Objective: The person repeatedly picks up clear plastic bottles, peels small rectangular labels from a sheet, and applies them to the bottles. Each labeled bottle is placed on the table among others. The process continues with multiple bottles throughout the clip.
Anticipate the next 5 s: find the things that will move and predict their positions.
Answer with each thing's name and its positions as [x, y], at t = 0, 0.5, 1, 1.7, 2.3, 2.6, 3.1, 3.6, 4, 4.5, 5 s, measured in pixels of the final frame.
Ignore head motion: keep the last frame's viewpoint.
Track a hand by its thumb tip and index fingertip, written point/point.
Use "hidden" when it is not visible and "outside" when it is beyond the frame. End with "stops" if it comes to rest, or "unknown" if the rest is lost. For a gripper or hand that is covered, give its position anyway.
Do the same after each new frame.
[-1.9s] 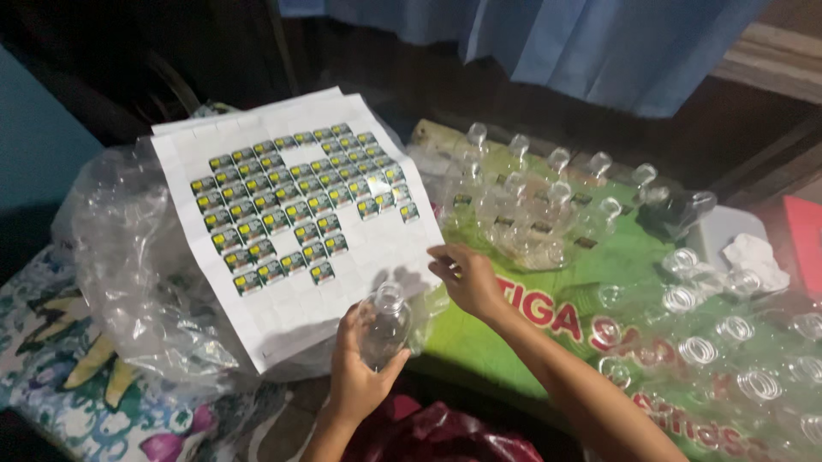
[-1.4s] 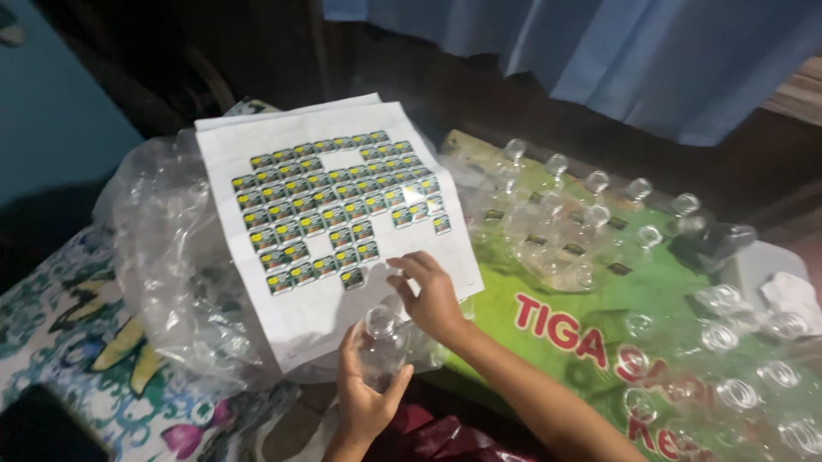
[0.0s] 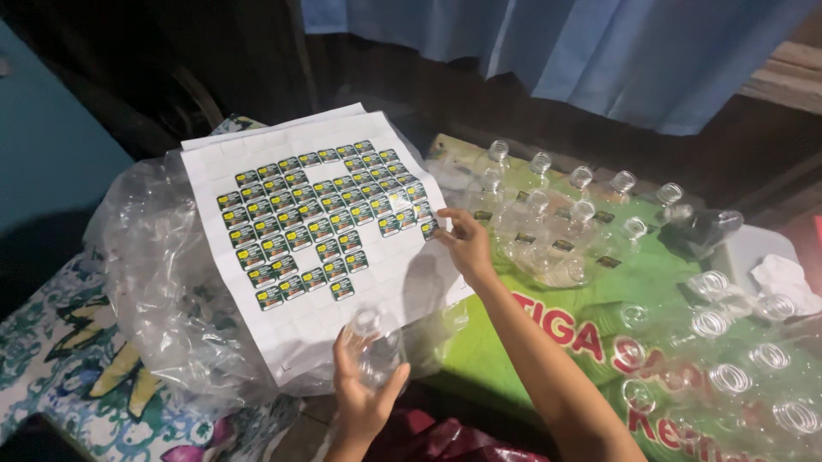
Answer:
clear plastic bottle: [376, 349] [410, 290] [393, 293] [382, 298] stops
left hand: [404, 367]/[356, 322] [435, 310]/[390, 267] [419, 308]/[373, 270] [414, 315]/[370, 278] stops
right hand: [434, 235]/[439, 215] [435, 230]/[433, 217] [441, 229]/[446, 214] [397, 229]/[399, 214] [391, 230]/[397, 222] [394, 232]/[399, 223] [393, 233]/[396, 224] [395, 236]/[396, 222] [391, 233]/[393, 228] [391, 234]/[393, 223] [400, 238]/[396, 226]

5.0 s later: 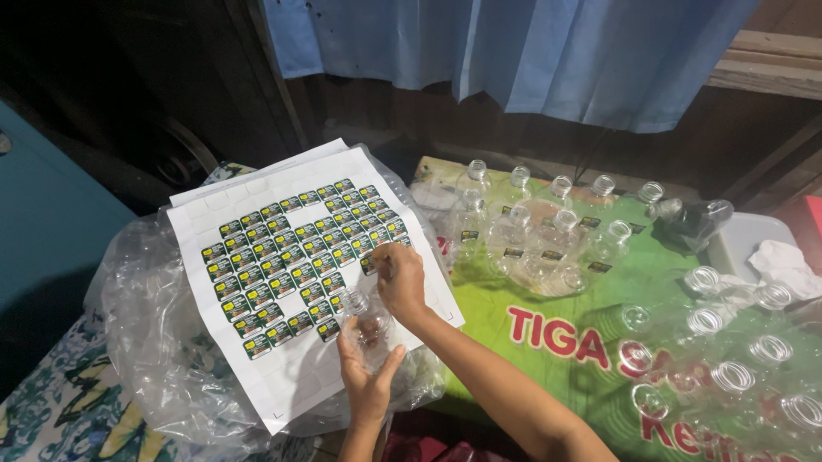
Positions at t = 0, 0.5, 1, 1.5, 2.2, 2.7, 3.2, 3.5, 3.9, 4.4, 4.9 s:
clear plastic bottle: [370, 330] [369, 330] [418, 368] [511, 423] [525, 422] stops
small green and yellow label: [369, 264] [371, 266] [460, 311] [544, 407] [550, 424] [549, 420] [548, 419] stops
left hand: [401, 348]/[357, 315] [401, 347]/[362, 315] [417, 361]/[401, 322] [502, 413]/[500, 367] [517, 413]/[512, 371] [519, 416]/[512, 367] [529, 419]/[513, 367] [529, 418]/[513, 368] [526, 415]/[511, 368] stops
right hand: [384, 268]/[378, 257] [387, 271]/[380, 260] [469, 314]/[475, 286] [550, 409]/[547, 398] [557, 431]/[557, 413] [555, 428]/[565, 416] [552, 428]/[564, 419] stops

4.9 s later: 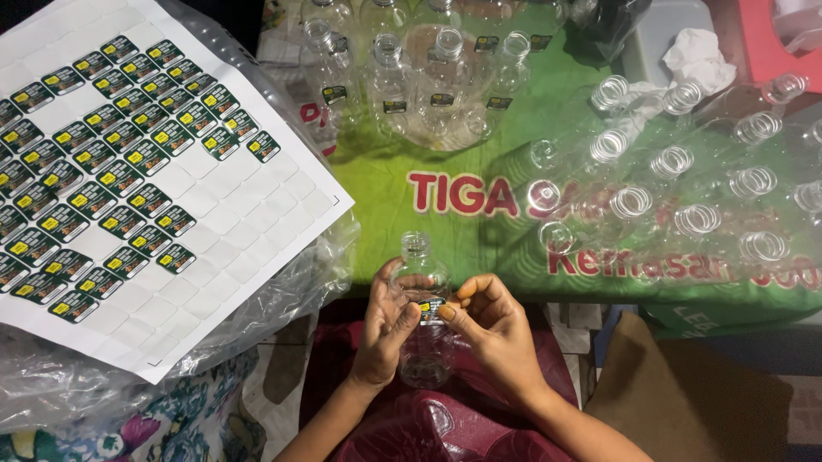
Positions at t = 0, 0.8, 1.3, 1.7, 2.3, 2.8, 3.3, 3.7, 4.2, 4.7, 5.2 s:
left hand: [417, 304]/[404, 257] [416, 303]/[404, 258] [416, 300]/[405, 258] [416, 299]/[404, 257] [399, 294]/[399, 256] [383, 288]/[394, 259] [398, 306]/[408, 267] [419, 321]/[414, 265] [411, 313]/[413, 267] [407, 309]/[407, 266] [405, 308]/[406, 268]
right hand: [445, 309]/[458, 299] [446, 307]/[457, 298] [446, 304]/[458, 295] [445, 301]/[457, 290] [449, 298]/[457, 287] [460, 294]/[459, 283] [430, 322]/[444, 266] [436, 313]/[450, 268] [444, 307]/[448, 271] [435, 335]/[439, 266] [433, 325]/[438, 266]

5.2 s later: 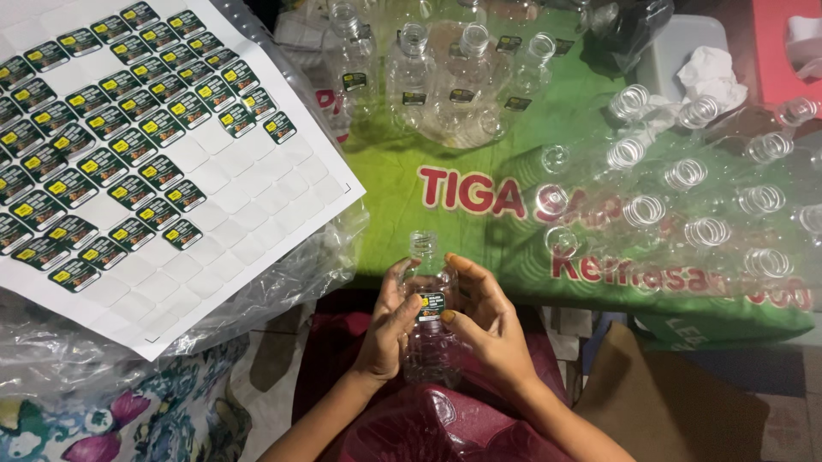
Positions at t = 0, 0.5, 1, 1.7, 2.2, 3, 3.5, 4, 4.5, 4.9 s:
clear plastic bottle: [429, 314] [430, 314] [424, 311] [605, 61] [617, 29] [567, 77] [557, 86] stops
small green and yellow label: [430, 305] [429, 306] [429, 311] [588, 78] [617, 38] [556, 93] stops
clear plastic bottle: [591, 132] [591, 132] [591, 132] [591, 132] [591, 132] [591, 132] [600, 109] [547, 179] [408, 286] [394, 307]
left hand: [417, 299]/[418, 260] [414, 300]/[420, 259] [418, 300]/[418, 248] [453, 202]/[437, 171] [472, 197]/[459, 161] [473, 197]/[459, 159] [470, 196]/[456, 159] [429, 175]/[446, 170] [421, 293]/[386, 226] [368, 297]/[377, 248]
right hand: [444, 317]/[452, 259] [450, 303]/[453, 262] [468, 274]/[455, 247] outside outside [572, 46]/[600, 5] [612, 96]/[630, 62] [613, 155]/[601, 87] [445, 223]/[422, 177] [416, 289]/[413, 222]

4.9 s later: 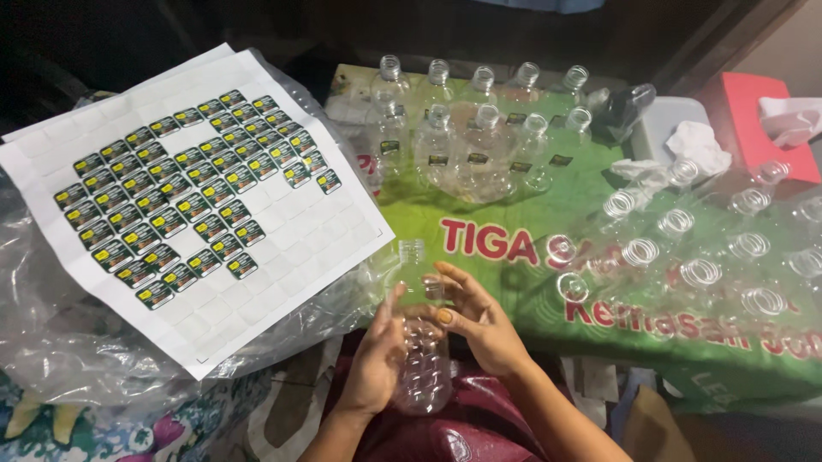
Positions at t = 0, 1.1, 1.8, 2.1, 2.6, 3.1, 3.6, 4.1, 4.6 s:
clear plastic bottle: [419, 334] [437, 324] [424, 337] [362, 335] [274, 343] [249, 339] [255, 337] [257, 335] [260, 370]
left hand: [397, 322]/[405, 284] [440, 337]/[413, 269] [436, 333]/[401, 274] [366, 323]/[331, 281] [264, 333]/[219, 302] [231, 331]/[195, 303] [238, 331]/[201, 297] [234, 329]/[197, 295] [233, 367]/[200, 331]
right hand: [439, 316]/[437, 262] [438, 321]/[457, 274] [429, 310]/[435, 281] [384, 283]/[381, 265] [311, 217]/[313, 202] [291, 249]/[288, 236] [257, 247]/[246, 221] [260, 241]/[256, 225] [251, 282]/[246, 269]

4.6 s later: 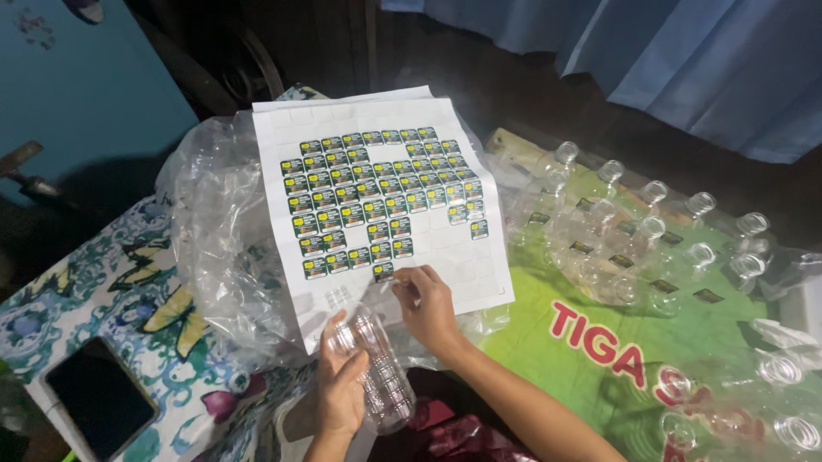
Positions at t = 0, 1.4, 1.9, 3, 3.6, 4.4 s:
clear plastic bottle: [372, 364] [466, 278] [448, 281] [446, 278] [458, 272] [457, 272]
left hand: [361, 353]/[340, 309] [467, 267]/[452, 230] [445, 277]/[431, 233] [445, 273]/[428, 230] [458, 266]/[442, 226] [457, 265]/[439, 227]
right hand: [396, 286]/[397, 274] [495, 232]/[488, 217] [505, 222]/[508, 212] [503, 214]/[504, 195] [490, 218]/[490, 197] [485, 221]/[487, 200]

